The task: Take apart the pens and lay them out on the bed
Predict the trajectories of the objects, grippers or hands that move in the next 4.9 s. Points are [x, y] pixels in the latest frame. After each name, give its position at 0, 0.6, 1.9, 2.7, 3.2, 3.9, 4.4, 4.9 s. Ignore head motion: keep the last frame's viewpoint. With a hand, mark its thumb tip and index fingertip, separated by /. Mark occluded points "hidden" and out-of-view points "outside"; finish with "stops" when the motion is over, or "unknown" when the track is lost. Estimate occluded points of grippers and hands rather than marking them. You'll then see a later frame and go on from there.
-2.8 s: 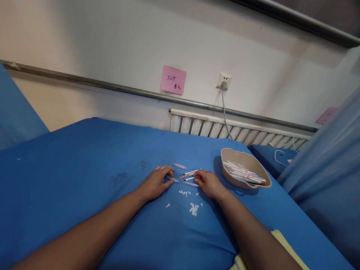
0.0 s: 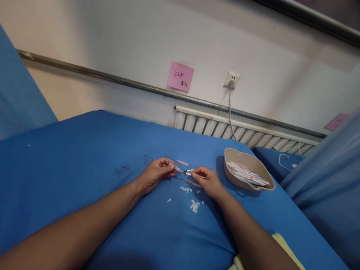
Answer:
translucent pen front barrel: [177, 168] [177, 168] [179, 170] [181, 174] [180, 173] [175, 176] [175, 176] [177, 174]
white pen refill: [190, 173] [190, 173] [187, 165] [190, 171] [188, 171] [185, 176] hidden hidden
patterned pen rear barrel: [192, 183] [192, 183] [192, 183] [200, 169] [199, 170] [192, 176] stops
left hand: [177, 166]/[174, 165] [177, 167]/[174, 165] [181, 172]/[181, 170] [182, 174]/[180, 173] [182, 174]/[180, 173] [182, 178]/[181, 175] [183, 178]/[182, 173] [182, 177]/[180, 170]
right hand: [192, 175]/[192, 177] [193, 174]/[192, 176] [198, 169]/[198, 170] [201, 169]/[197, 169] [201, 170]/[196, 170] [191, 179]/[187, 176] stops

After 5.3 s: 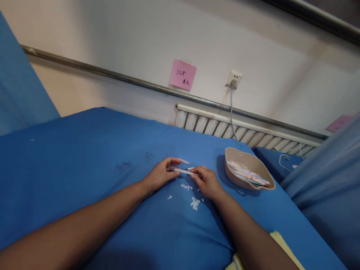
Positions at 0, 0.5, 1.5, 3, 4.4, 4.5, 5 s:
white pen refill: [191, 168] [191, 168] [191, 168] [191, 168] [197, 174] [195, 174] [199, 173]
left hand: [182, 172]/[181, 166] [181, 171]/[181, 172] [182, 173]/[182, 168] [183, 172]/[182, 170] [177, 169]/[182, 161] [177, 165]/[182, 155] [180, 164]/[181, 164]
right hand: [192, 175]/[189, 174] [192, 176]/[189, 174] [191, 177]/[188, 174] [243, 163]/[240, 162] [203, 176]/[200, 175] [202, 176]/[199, 176] [207, 175]/[203, 175]

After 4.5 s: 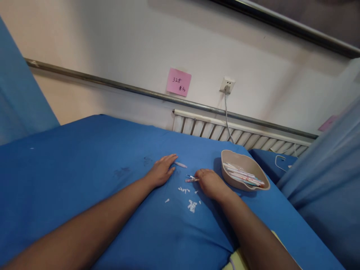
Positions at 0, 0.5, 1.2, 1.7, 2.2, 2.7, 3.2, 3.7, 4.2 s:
translucent pen front barrel: [181, 164] [181, 169] [172, 180] [171, 181] [174, 179] [173, 178] [173, 185] [177, 190] [174, 188]
white pen refill: [193, 177] [196, 176] [200, 175] [202, 174] [190, 182] [192, 180] [187, 186] [191, 187] [188, 189]
patterned pen rear barrel: [191, 181] [191, 181] [191, 181] [191, 181] [191, 181] [191, 181] [193, 183] [194, 186] [194, 187]
left hand: [175, 169]/[179, 159] [178, 168]/[178, 168] [171, 178]/[172, 181] [172, 186]/[174, 182] [174, 181]/[174, 180] [173, 180]/[173, 179] [177, 190]/[177, 187] [179, 194]/[181, 193] [175, 192]/[178, 190]
right hand: [199, 179]/[197, 179] [205, 178]/[201, 178] [209, 185]/[204, 182] [210, 184]/[203, 174] [197, 184]/[194, 184] [198, 184]/[195, 183] [193, 188]/[187, 187] [200, 183]/[196, 174] [197, 190]/[192, 186]

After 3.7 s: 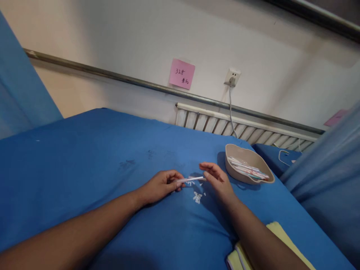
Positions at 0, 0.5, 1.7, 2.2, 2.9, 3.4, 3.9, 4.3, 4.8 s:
translucent pen front barrel: [183, 181] [179, 179] [177, 174] [177, 174] [178, 178] [177, 179] [180, 176] [182, 178] [179, 177]
white pen refill: [195, 178] [193, 181] [190, 171] [191, 172] [188, 179] [188, 181] hidden hidden hidden
patterned pen rear barrel: [199, 178] [200, 179] [202, 170] [203, 171] [196, 181] [196, 182] [194, 179] stops
left hand: [184, 185]/[186, 184] [180, 183]/[183, 182] [179, 177]/[180, 175] [179, 178]/[180, 176] [181, 182]/[182, 181] [182, 183]/[183, 183] [180, 174]/[181, 179] [181, 177]/[182, 175] [182, 180]/[183, 171]
right hand: [204, 175]/[200, 167] [200, 182]/[196, 179] [205, 176]/[201, 172] [205, 175]/[201, 172] [197, 184]/[190, 179] stops

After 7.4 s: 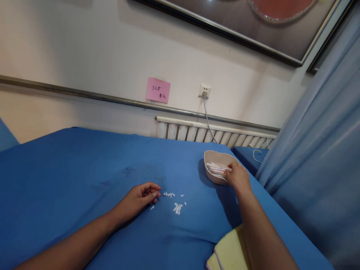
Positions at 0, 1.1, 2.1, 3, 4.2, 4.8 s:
left hand: [161, 194]/[161, 191] [159, 198]/[164, 198] [152, 144]/[111, 112] [145, 136]/[115, 111] [170, 179]/[172, 171] [162, 174]/[164, 167]
right hand: [228, 170]/[229, 167] [165, 189]/[168, 191] [214, 142]/[248, 126] [213, 142]/[237, 124] [208, 157]/[208, 150] [226, 168]/[225, 167]

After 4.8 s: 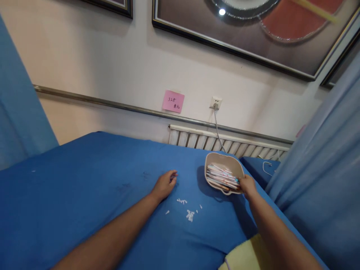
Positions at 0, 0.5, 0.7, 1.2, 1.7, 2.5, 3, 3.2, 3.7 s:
beige plastic basket: [224, 173] [183, 171] [183, 171] [187, 169] [188, 165] [168, 154] [186, 156] [216, 152] [225, 166]
bunch of patterned pens: [222, 178] [180, 176] [179, 176] [177, 180] [174, 186] [175, 192] [182, 196] stops
left hand: [177, 178]/[178, 172] [167, 172]/[171, 170] [168, 173]/[171, 171] [168, 171]/[169, 165] [167, 171]/[168, 160] [152, 163]/[151, 155] [169, 170]/[171, 165] [176, 180]/[175, 172] [175, 185]/[178, 181]
right hand: [236, 177]/[235, 176] [200, 172]/[199, 170] [196, 172]/[202, 163] [183, 176]/[188, 165] [177, 182]/[182, 173] [176, 185]/[178, 184] [201, 167]/[199, 171] [216, 169]/[216, 168] [221, 175]/[218, 176]

